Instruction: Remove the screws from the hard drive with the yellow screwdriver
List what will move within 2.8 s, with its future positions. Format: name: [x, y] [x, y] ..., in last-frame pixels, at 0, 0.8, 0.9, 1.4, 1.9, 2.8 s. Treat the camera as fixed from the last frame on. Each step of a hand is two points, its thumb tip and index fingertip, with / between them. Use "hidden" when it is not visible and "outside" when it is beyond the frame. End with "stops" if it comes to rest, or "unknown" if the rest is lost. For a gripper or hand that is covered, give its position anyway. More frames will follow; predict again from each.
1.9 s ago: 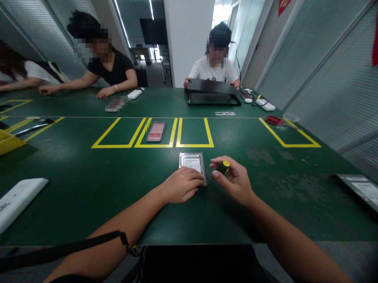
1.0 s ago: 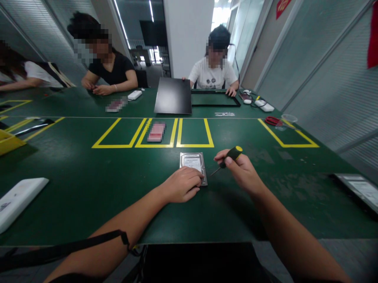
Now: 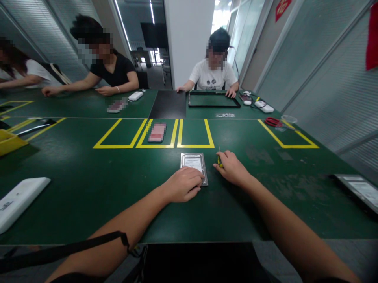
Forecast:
silver hard drive with white label: [194, 168] [194, 168] [194, 168] [194, 168] [193, 171] [189, 181]
left hand: [199, 189]/[200, 188] [199, 189]/[200, 189] [201, 191]/[200, 187] [174, 161]/[178, 152] [172, 163]/[178, 151] [172, 161]/[180, 157]
right hand: [216, 164]/[217, 154] [215, 165]/[216, 156] [215, 165]/[216, 156] [214, 165]/[215, 155] [197, 171]/[201, 156] [180, 196]/[184, 163]

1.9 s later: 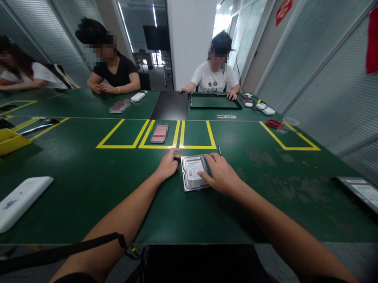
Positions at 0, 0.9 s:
silver hard drive with white label: [196, 172] [191, 181]
right hand: [200, 172]/[203, 157] [182, 196]/[186, 164]

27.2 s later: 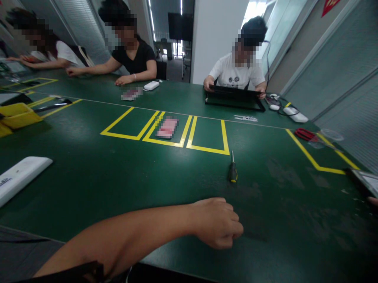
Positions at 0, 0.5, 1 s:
black-sided hard drive: [366, 183] [336, 159] [317, 143]
left hand: [231, 240]/[231, 236] [231, 239]/[231, 236] [234, 211]/[238, 196]

